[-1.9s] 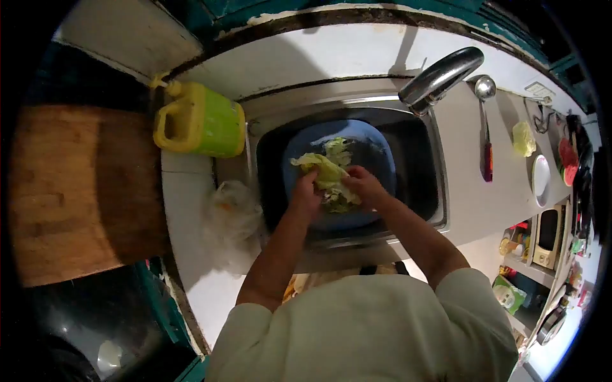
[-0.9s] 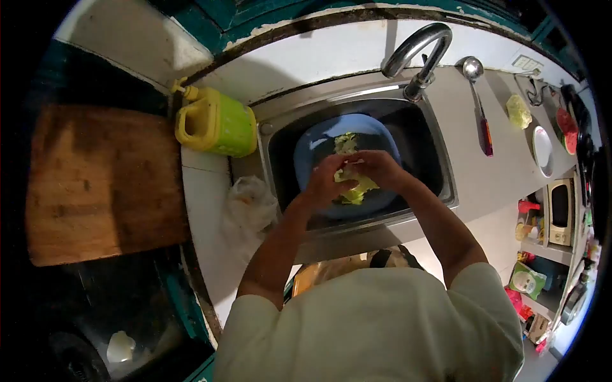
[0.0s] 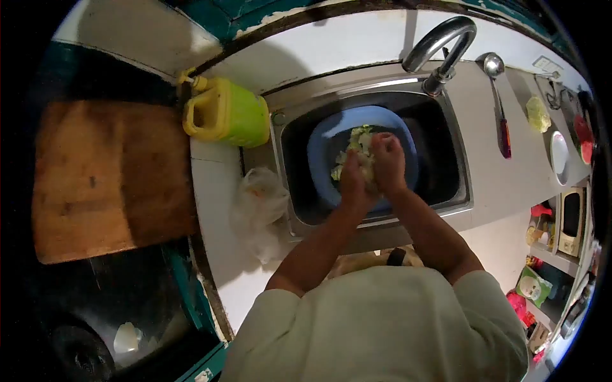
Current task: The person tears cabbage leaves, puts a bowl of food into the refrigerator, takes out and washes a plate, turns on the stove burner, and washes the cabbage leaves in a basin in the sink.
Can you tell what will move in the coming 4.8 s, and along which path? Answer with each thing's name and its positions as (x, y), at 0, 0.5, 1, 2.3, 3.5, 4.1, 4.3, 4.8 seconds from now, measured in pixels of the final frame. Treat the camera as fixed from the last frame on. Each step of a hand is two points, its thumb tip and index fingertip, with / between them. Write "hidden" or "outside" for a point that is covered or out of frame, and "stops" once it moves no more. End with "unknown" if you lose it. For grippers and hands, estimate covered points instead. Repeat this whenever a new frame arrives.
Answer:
bunch of pale green cabbage leaves: (364, 164) (352, 170) (359, 170) (357, 166) (335, 181) (333, 183) (331, 180) (337, 181)
left hand: (350, 151)/(367, 147) (337, 160)/(339, 156) (345, 158)/(342, 155) (349, 148)/(349, 143) (323, 176)/(323, 171) (322, 178)/(324, 173) (319, 179)/(321, 174) (324, 179)/(321, 173)
right hand: (380, 135)/(378, 138) (405, 128)/(400, 128) (375, 169)/(373, 165) (359, 150)/(355, 143) (354, 167)/(355, 165) (360, 180)/(354, 171) (369, 165)/(367, 154) (359, 161)/(362, 157)

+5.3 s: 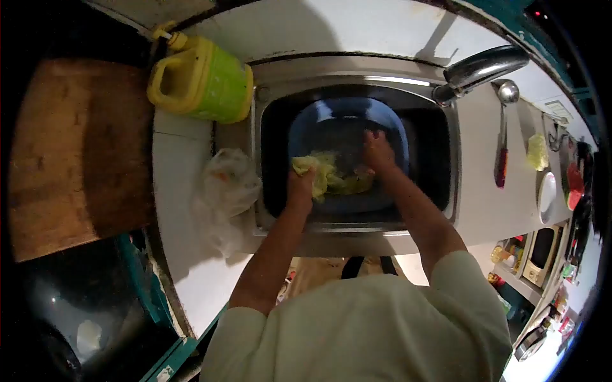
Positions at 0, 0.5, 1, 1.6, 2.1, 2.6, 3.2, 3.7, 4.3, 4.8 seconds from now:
bunch of pale green cabbage leaves: (318, 174) (316, 179) (321, 172) (301, 183) (308, 179) (315, 173) (311, 181) (304, 188) (311, 185) (300, 186)
left hand: (314, 167)/(306, 161) (316, 173)/(311, 164) (325, 165)/(322, 160) (304, 179)/(293, 170) (310, 176)/(307, 167) (316, 171)/(317, 166) (308, 177)/(308, 169) (299, 182)/(298, 176) (312, 175)/(315, 174) (299, 179)/(300, 177)
right hand: (359, 156)/(360, 146) (335, 153)/(330, 152) (324, 163)/(323, 158) (351, 144)/(355, 137) (355, 145)/(359, 141) (326, 168)/(327, 159) (344, 151)/(346, 149) (362, 135)/(362, 131) (321, 184)/(319, 176) (344, 144)/(346, 132)

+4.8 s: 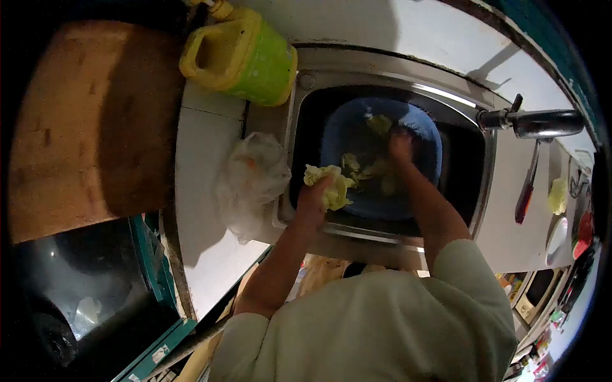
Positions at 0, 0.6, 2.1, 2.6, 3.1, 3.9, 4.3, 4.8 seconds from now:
bunch of pale green cabbage leaves: (329, 184) (341, 166) (356, 178) (338, 178) (337, 179) (329, 185) (333, 186) (340, 178)
left hand: (329, 178)/(331, 174) (346, 163)/(343, 162) (353, 168)/(356, 168) (336, 167)/(339, 164) (340, 170)/(338, 167) (330, 179)/(327, 172) (333, 177)/(332, 170) (341, 167)/(341, 163)
right hand: (377, 146)/(382, 134) (348, 181)/(346, 171) (371, 175)/(367, 153) (379, 150)/(379, 137) (376, 160)/(375, 155) (380, 163)/(381, 161) (357, 163)/(355, 155) (383, 163)/(386, 152)

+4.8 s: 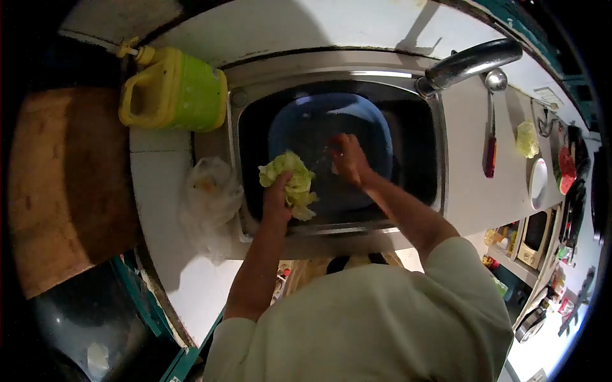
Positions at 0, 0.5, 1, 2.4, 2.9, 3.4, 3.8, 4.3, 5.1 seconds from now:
bunch of pale green cabbage leaves: (291, 181) (288, 184) (292, 170) (263, 188) (262, 190) (296, 201) (319, 181) (324, 155) (331, 157)
blue plastic basin: (331, 153) (331, 153) (331, 153) (373, 150) (347, 132) (341, 156) stops
chrome faucet lever: (454, 56) (454, 56) hidden hidden hidden (452, 61) (449, 80) stops
left hand: (288, 171)/(289, 167) (285, 175)/(286, 170) (300, 170)/(304, 164) (257, 181)/(261, 171) (257, 184)/(259, 174) (288, 196)/(286, 182) (318, 171)/(315, 162) (326, 141)/(318, 136) (325, 154)/(325, 142)
right hand: (331, 156)/(331, 144) (326, 156)/(325, 149) (303, 188)/(301, 159) (437, 160)/(443, 158) (418, 169)/(420, 156) (469, 85)/(458, 68) (405, 148)/(400, 134) (411, 127)/(403, 84) (326, 132)/(328, 122)

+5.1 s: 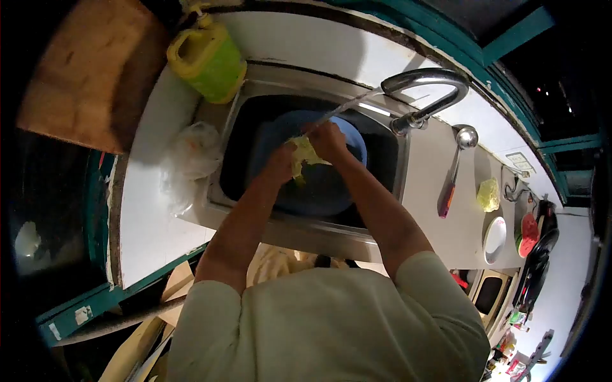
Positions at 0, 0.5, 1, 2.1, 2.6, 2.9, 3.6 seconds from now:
bunch of pale green cabbage leaves: (304, 155) (313, 145) (310, 145) (307, 144) (290, 155) (282, 161) (300, 150)
left hand: (300, 149)/(303, 142) (315, 125)/(314, 113) (316, 131)/(316, 133) (304, 126)/(296, 118) (269, 132)/(267, 134) (261, 152)/(261, 150) (297, 158)/(297, 142)
right hand: (307, 133)/(310, 128) (318, 117)/(313, 116) (324, 106)/(317, 106) (321, 122)/(322, 120) (313, 151)/(309, 141) (302, 160)/(301, 155) (319, 149)/(312, 142)

